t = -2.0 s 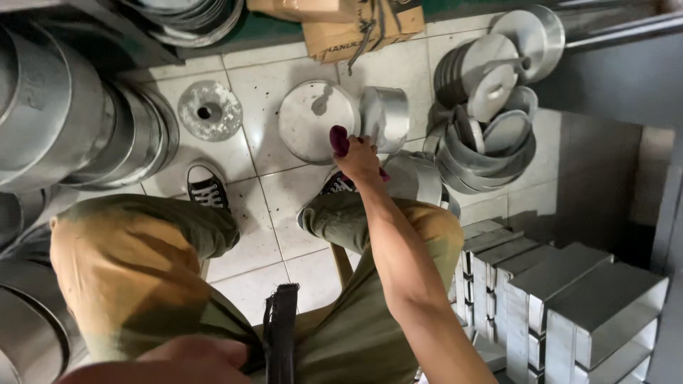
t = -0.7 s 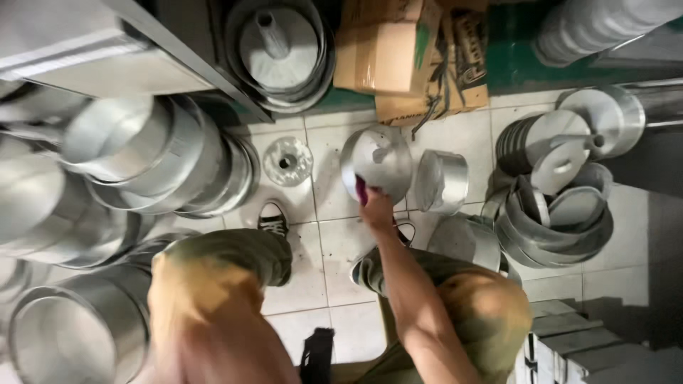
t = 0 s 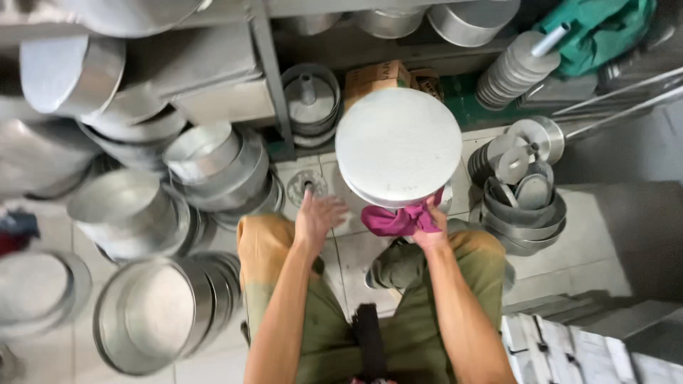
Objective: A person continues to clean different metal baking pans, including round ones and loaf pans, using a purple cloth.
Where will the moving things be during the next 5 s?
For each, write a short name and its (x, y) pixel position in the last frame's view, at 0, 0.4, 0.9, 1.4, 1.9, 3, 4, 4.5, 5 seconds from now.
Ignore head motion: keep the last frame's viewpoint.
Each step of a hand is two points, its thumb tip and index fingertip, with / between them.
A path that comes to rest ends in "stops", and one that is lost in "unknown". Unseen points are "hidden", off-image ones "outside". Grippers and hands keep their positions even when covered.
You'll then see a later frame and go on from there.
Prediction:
purple cloth: (397, 220) (427, 197) (320, 196) (345, 183) (351, 179) (421, 171) (384, 167) (369, 182) (420, 155)
wide shallow round metal pan: (398, 147) (335, 170) (340, 208) (350, 208) (360, 205) (384, 212) (364, 197) (360, 198) (367, 194)
left hand: (312, 195)/(337, 202) (283, 193)/(300, 195) (332, 205)/(337, 210) (340, 204)/(343, 209) (341, 206)/(344, 213) (326, 198)/(328, 209) (344, 202)/(348, 213) (339, 208)/(341, 218) (338, 202)/(340, 213)
right hand: (435, 192)/(422, 198) (430, 173)/(430, 186) (331, 201)/(329, 189) (343, 204)/(337, 182) (349, 207)/(347, 180) (410, 172)/(400, 166) (372, 177)/(389, 165) (354, 223)/(350, 192) (423, 158)/(435, 143)

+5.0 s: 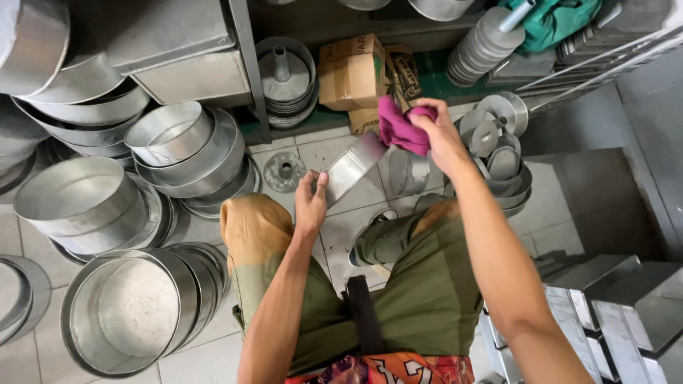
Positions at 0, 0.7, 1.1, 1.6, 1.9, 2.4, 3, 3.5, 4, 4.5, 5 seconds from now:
purple cloth: (404, 126) (412, 122) (420, 112) (432, 108) (434, 113) (373, 127) (338, 158) (360, 149) (425, 131) (380, 132) (362, 168)
wide shallow round metal pan: (352, 169) (339, 166) (336, 162) (330, 163) (332, 162) (332, 175) (329, 176) (334, 183) (336, 172) (346, 175) (344, 180)
left hand: (324, 179)/(326, 190) (316, 177)/(320, 189) (312, 177)/(317, 189) (320, 177)/(316, 190) (321, 179)/(318, 192) (317, 173)/(319, 176) (339, 177)/(332, 189) (321, 176)/(323, 190) (321, 180)/(321, 194) (336, 182)/(332, 195) (335, 184)/(324, 204)
right hand: (408, 128)/(419, 113) (435, 99)/(439, 95) (449, 85)/(447, 89) (451, 71)/(448, 74) (455, 57)/(449, 53) (396, 86)/(397, 69) (365, 160)/(359, 151) (399, 135)/(392, 128) (436, 95)/(438, 106) (377, 156)/(384, 154) (376, 151)/(361, 137)

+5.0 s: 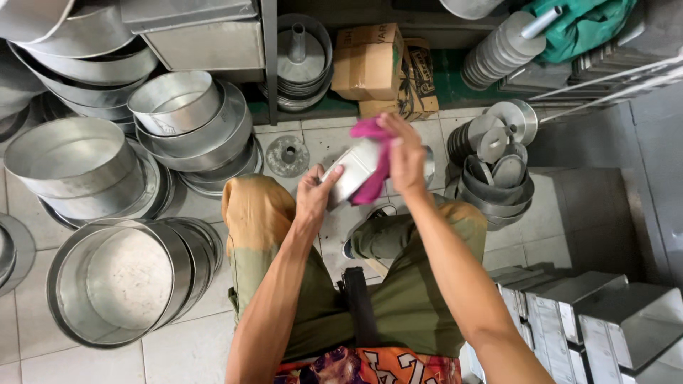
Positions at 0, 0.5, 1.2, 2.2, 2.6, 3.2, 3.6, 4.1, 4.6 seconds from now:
purple cloth: (376, 158) (363, 147) (399, 154) (360, 171) (370, 150) (407, 148) (408, 164) (364, 155) (390, 158)
wide shallow round metal pan: (356, 169) (384, 151) (363, 141) (371, 176) (355, 163) (362, 160) (376, 171) (365, 166) (364, 147)
left hand: (346, 171)/(332, 190) (347, 164)/(340, 185) (299, 150)/(320, 148) (326, 169)/(322, 186) (324, 161)/(325, 174) (305, 161)/(313, 174) (337, 166)/(343, 173) (329, 166)/(325, 182) (299, 154)/(328, 156)
right hand: (393, 142)/(379, 126) (315, 193)/(305, 182) (436, 102)/(414, 102) (364, 153)/(365, 149) (378, 128)/(377, 126) (411, 124)/(398, 123) (401, 137)/(403, 135) (361, 147)/(361, 135) (419, 146)/(430, 135)

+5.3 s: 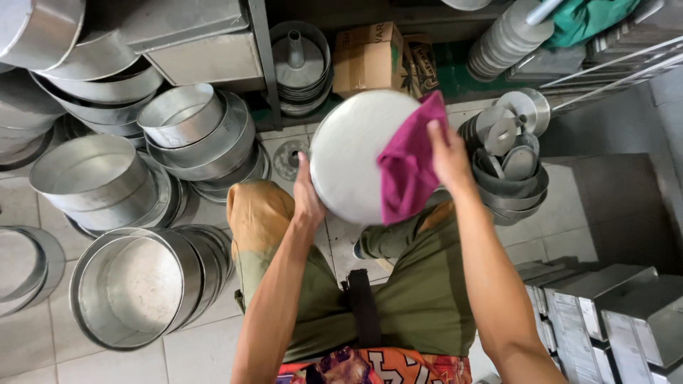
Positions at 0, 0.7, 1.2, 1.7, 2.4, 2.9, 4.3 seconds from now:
purple cloth: (412, 158) (389, 155) (383, 160) (378, 159) (368, 134) (372, 193) (350, 189)
wide shallow round metal pan: (371, 157) (354, 151) (377, 137) (358, 145) (380, 158) (361, 159) (357, 155)
left hand: (304, 157)/(329, 157) (285, 160)/(303, 167) (318, 153)/(317, 154) (320, 166)/(303, 140) (335, 168)/(325, 140) (325, 170)/(314, 137) (322, 162)/(305, 138)
right hand: (431, 127)/(425, 128) (407, 117)/(406, 122) (387, 160)/(392, 164) (396, 135)/(394, 124) (370, 137)/(369, 121) (362, 216)/(362, 213) (347, 199)/(334, 183)

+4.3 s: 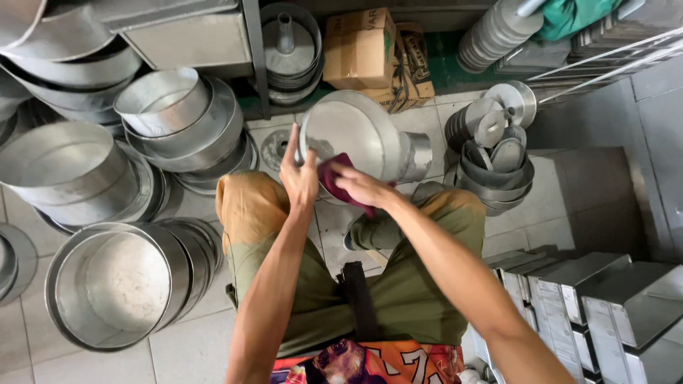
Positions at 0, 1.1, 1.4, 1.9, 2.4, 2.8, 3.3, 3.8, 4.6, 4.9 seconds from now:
purple cloth: (341, 179) (387, 149) (377, 136) (373, 149) (361, 113) (198, 120) (149, 161) (223, 79) (465, 165) (418, 165)
wide shallow round metal pan: (350, 144) (367, 163) (380, 177) (338, 129) (282, 95) (107, 127) (56, 149) (62, 156) stops
left hand: (314, 152)/(296, 126) (320, 152)/(320, 140) (335, 155)/(336, 148) (285, 147)/(278, 132) (210, 132)/(199, 113) (68, 177)/(16, 164) (6, 176)/outside (28, 161)/outside (389, 162)/(394, 151) (375, 161)/(382, 156)
right hand: (338, 190)/(325, 173) (391, 166)/(379, 157) (378, 160)/(357, 147) (385, 147)/(386, 149) (327, 116)/(342, 84) (166, 118)/(180, 110) (131, 152)/(144, 144) (244, 64)/(248, 65) (482, 151)/(482, 156) (417, 169)/(428, 166)

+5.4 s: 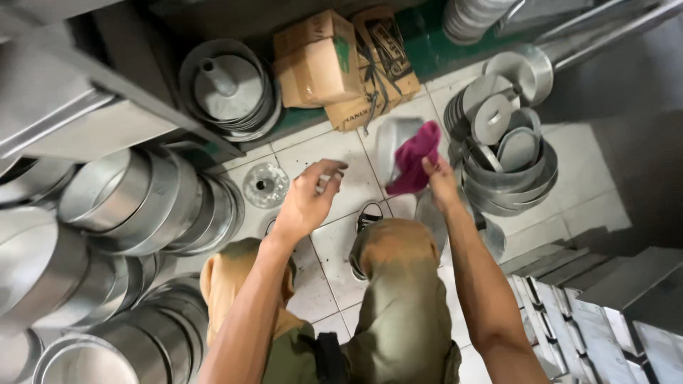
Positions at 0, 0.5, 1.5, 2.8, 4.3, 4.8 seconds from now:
purple cloth: (414, 159) (433, 140) (330, 137) (310, 138) (273, 163) (329, 132)
small deep round metal pan: (403, 149) (417, 116) (332, 84) (278, 130) (266, 100) (271, 98)
left hand: (340, 184)/(347, 171) (312, 186)/(322, 174) (265, 107)/(260, 101) (251, 144)/(232, 102) (247, 139)/(194, 84) (147, 95)/(177, 96)
right hand: (420, 157)/(424, 150) (457, 131)/(454, 125) (340, 162)/(343, 160) (308, 168)/(298, 168) (260, 182)/(252, 166) (301, 89)/(286, 76)

